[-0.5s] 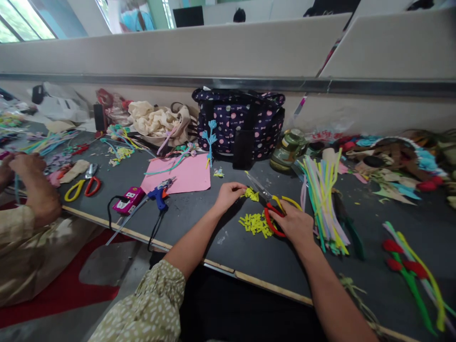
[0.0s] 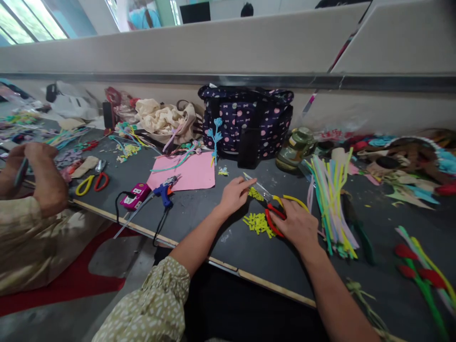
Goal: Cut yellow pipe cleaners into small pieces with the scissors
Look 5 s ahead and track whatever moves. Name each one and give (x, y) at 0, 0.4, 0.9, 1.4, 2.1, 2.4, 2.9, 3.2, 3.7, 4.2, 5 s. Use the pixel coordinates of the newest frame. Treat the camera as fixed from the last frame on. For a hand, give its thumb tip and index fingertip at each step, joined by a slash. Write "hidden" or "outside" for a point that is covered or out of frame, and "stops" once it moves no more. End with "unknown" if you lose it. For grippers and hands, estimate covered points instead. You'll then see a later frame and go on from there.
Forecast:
red and yellow handled scissors: (270, 203) (272, 203) (278, 202) (279, 200) (285, 199) (282, 198) (284, 200) (284, 199) (282, 202) (280, 203) (275, 203)
short yellow pipe cleaner piece: hidden hidden hidden hidden hidden hidden hidden hidden (249, 190) (252, 191) (240, 178)
left hand: (247, 190)/(257, 180) (233, 181)/(239, 171) (237, 187)/(248, 183) (231, 184)/(238, 178) (249, 192)/(246, 192) (251, 210)/(252, 210) (248, 219)/(248, 218) (250, 214)/(248, 215) (248, 191)/(246, 192) (251, 192)/(248, 193) (241, 179)/(237, 179)
right hand: (271, 211)/(280, 199) (273, 210)/(282, 199) (279, 206)/(288, 199) stops

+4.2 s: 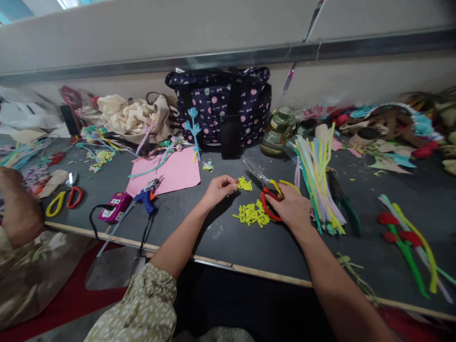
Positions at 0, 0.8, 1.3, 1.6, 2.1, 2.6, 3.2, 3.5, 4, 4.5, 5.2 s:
red and yellow handled scissors: (268, 190) (263, 192) (257, 199) stops
short yellow pipe cleaner piece: (238, 183) (224, 171) stops
left hand: (237, 185)/(234, 186) (224, 173)/(222, 173) (222, 172)/(220, 170) (223, 173)/(222, 171) (225, 174)/(222, 173) (223, 173)/(220, 172) stops

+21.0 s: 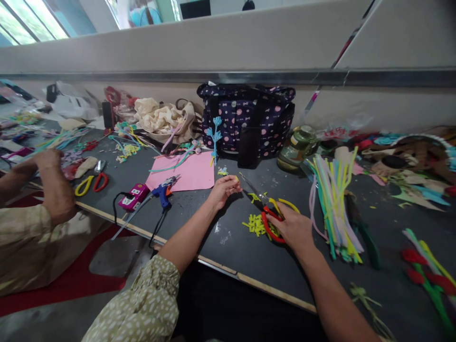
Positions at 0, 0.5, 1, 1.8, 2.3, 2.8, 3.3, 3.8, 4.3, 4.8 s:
red and yellow handled scissors: (268, 208) (268, 206) (273, 205) (276, 204) (278, 203) (281, 201) (279, 201) (280, 202) (270, 207) (270, 206)
short yellow pipe cleaner piece: (236, 178) (242, 184) hidden hidden hidden hidden hidden hidden hidden hidden
short yellow pipe cleaner piece: hidden hidden hidden hidden hidden hidden hidden (247, 188) (235, 175) (235, 175)
left hand: (238, 181)/(236, 180) (242, 188)/(240, 190) (230, 177)/(228, 179) (234, 186)/(232, 185) (240, 186)/(239, 187) (250, 201)/(249, 203) (254, 217)/(255, 219) (248, 189)/(245, 190) (236, 177)/(234, 177) (236, 178)/(235, 178)
right hand: (268, 214)/(273, 204) (267, 213)/(277, 201) (272, 210)/(283, 200) (274, 208)/(285, 200) (276, 208)/(287, 199) (278, 206)/(288, 199) (278, 206)/(288, 200) (278, 208)/(288, 198) (269, 214)/(279, 201) (269, 213)/(278, 201)

